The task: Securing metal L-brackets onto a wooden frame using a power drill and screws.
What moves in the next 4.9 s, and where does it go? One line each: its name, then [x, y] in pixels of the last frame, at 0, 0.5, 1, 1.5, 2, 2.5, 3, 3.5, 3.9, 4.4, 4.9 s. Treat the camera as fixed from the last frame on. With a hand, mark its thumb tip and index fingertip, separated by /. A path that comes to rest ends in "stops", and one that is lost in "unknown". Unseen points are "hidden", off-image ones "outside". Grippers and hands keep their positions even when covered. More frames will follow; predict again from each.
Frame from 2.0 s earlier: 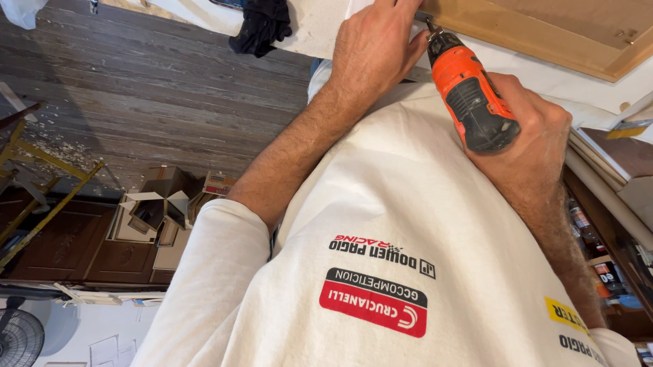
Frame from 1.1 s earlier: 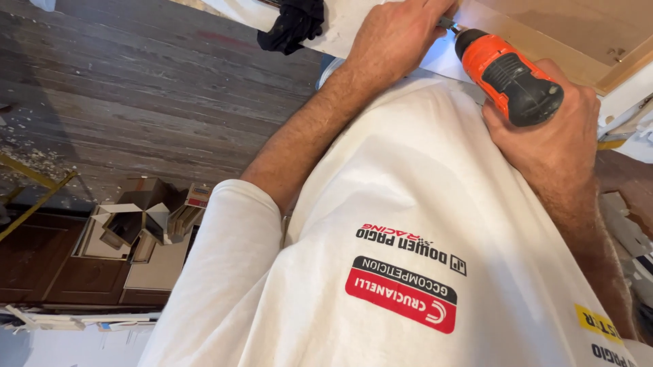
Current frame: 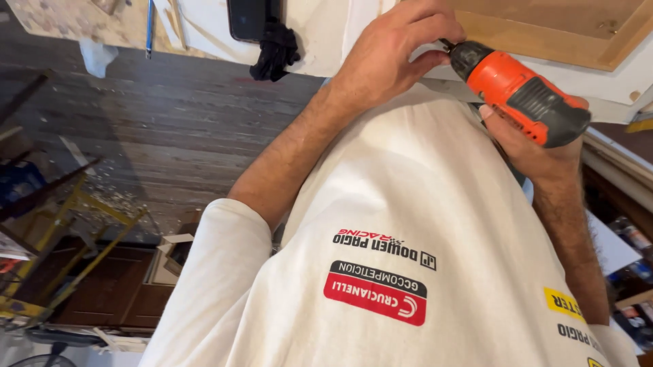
orange and black cordless drill: [517, 94] [543, 98] [546, 98] [545, 100] [549, 100] [551, 101] [533, 123] [514, 108] [485, 91] [449, 83] [446, 81]
small screw: hidden hidden hidden hidden [472, 38] [466, 37] [441, 55] [419, 72] [407, 47] [401, 29] [404, 26]
left hand: [450, 57]/[462, 31] [483, 59]/[488, 44] [475, 62]/[488, 47] [467, 49]/[486, 39] [472, 43]/[464, 44] [458, 29]/[464, 35] [451, 67]/[449, 71] [426, 76]/[428, 72] [409, 47]/[412, 42] [404, 34]/[390, 20] [406, 32]/[388, 22]
right hand: [487, 109]/[502, 109] [507, 106]/[524, 113] [507, 110]/[513, 119] [507, 110]/[512, 122] [509, 111]/[516, 118] [512, 112]/[519, 118] [510, 123]/[526, 115] [485, 119]/[506, 121] [465, 115]/[483, 109] [447, 93]/[458, 76] [455, 90]/[463, 78]

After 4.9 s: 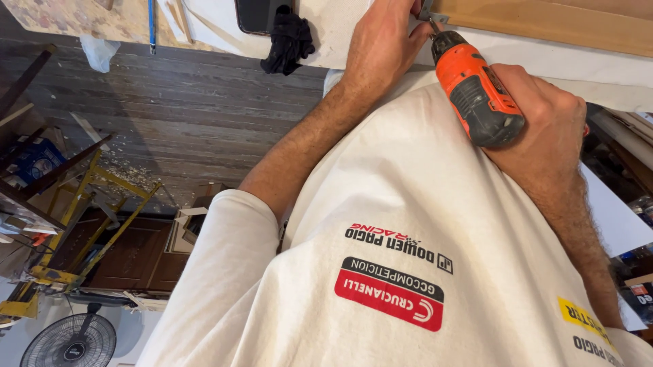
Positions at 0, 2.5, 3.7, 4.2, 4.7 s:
orange and black cordless drill: [474, 88] [499, 20] hidden hidden outside
wooden frame with brown backing: [551, 20] [551, 20] [551, 20] [551, 20] outside
metal L-bracket: [433, 15] [433, 15] [433, 15] [433, 15] outside
left hand: [432, 26]/[414, 16] [437, 9]/[428, 12] outside [454, 40]/[446, 40] [546, 34]/[516, 28]
right hand: [483, 97]/[493, 85] [504, 57]/[551, 43] unknown

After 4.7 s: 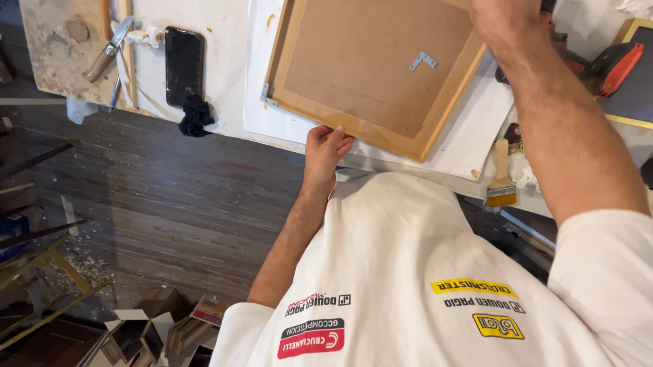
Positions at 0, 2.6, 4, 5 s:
wooden frame with brown backing: [375, 63] [350, 103] stops
metal L-bracket: [266, 97] [413, 144] stops
metal L-bracket: [421, 59] hidden [307, 151] [287, 114]
left hand: [341, 127]/[336, 129] [247, 102]/[253, 97] [314, 149]/[314, 136] [288, 125]/[283, 100]

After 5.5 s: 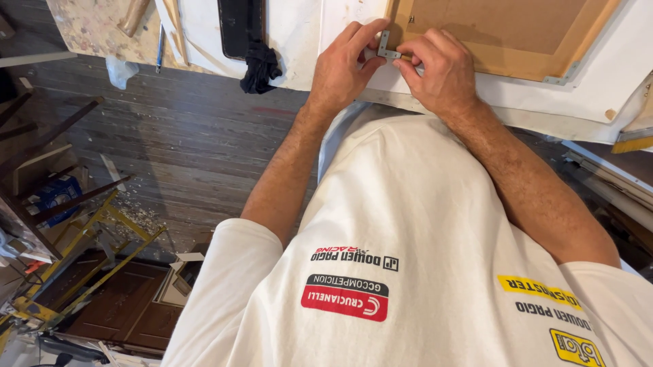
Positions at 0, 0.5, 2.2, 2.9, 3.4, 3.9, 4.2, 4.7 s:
orange and black cordless drill: hidden hidden outside [648, 32] [477, 81] [467, 88] [492, 107] [559, 97]
small screw: hidden hidden hidden hidden hidden hidden [464, 40] [473, 54]
left hand: [379, 60]/[384, 27] [376, 62]/[384, 30] [352, 33]/[339, 7] [355, 30]/[344, 7] [357, 35]/[347, 10] [356, 37]/[351, 16] [357, 37]/[350, 13] [398, 36]/[403, 24]
right hand: [397, 60]/[403, 52] [396, 61]/[403, 53] outside [613, 49]/[591, 30] [504, 72]/[493, 44] [506, 87]/[479, 61] [532, 112]/[510, 84] [530, 118]/[528, 111]

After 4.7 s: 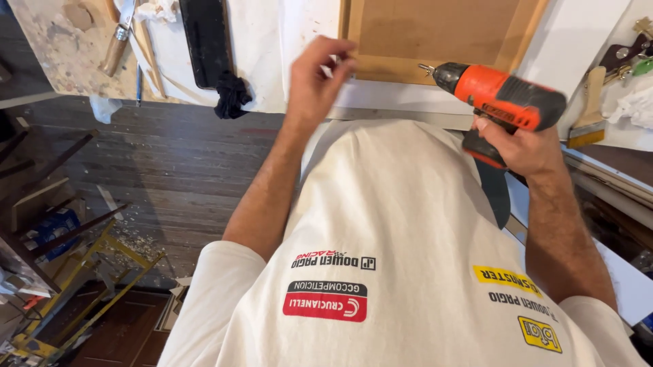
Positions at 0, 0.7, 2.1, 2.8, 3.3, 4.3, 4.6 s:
orange and black cordless drill: [502, 100] [512, 99] [458, 138] [427, 114] [383, 106] [372, 102] [370, 100]
small screw: [421, 66] hidden [381, 94] [358, 74] [344, 61] [342, 54] [342, 52]
left hand: [349, 55]/[351, 45] [418, 71]/[426, 75] [378, 91]/[379, 94] [351, 80]/[358, 84] [343, 68]/[335, 38] stops
right hand: [479, 121]/[477, 114] [486, 120]/[481, 125] [447, 140]/[451, 118] [413, 137]/[416, 121] [385, 112]/[389, 99] [381, 107]/[382, 92] [373, 113]/[383, 92]

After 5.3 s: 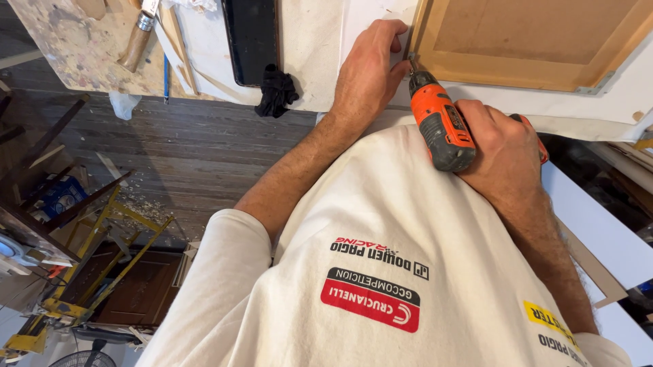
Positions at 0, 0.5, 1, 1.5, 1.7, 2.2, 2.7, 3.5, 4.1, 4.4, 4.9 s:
orange and black cordless drill: [441, 120] [437, 117] [439, 116] [442, 114] [483, 102] [586, 112] [576, 138] [594, 142] [561, 150] [513, 152] [459, 131]
small screw: hidden hidden hidden hidden hidden hidden hidden hidden [466, 123] [433, 116] [409, 79]
left hand: [400, 70]/[403, 38] [397, 73]/[402, 38] [400, 73]/[402, 38] [402, 73]/[403, 38] [411, 71]/[403, 41] [426, 74]/[416, 76] [456, 88]/[477, 45] [482, 108]/[481, 114] [455, 108]/[458, 119] [418, 113]/[428, 115] [401, 85]/[396, 71]
right hand: [458, 134]/[460, 117] [451, 130]/[461, 122] [453, 125]/[467, 121] [451, 124]/[465, 111] [468, 130]/[477, 97] [554, 122]/[571, 115] [543, 145]/[554, 148] [554, 148]/[554, 151] [534, 154]/[556, 147] [515, 161]/[509, 142] [473, 141]/[466, 120]

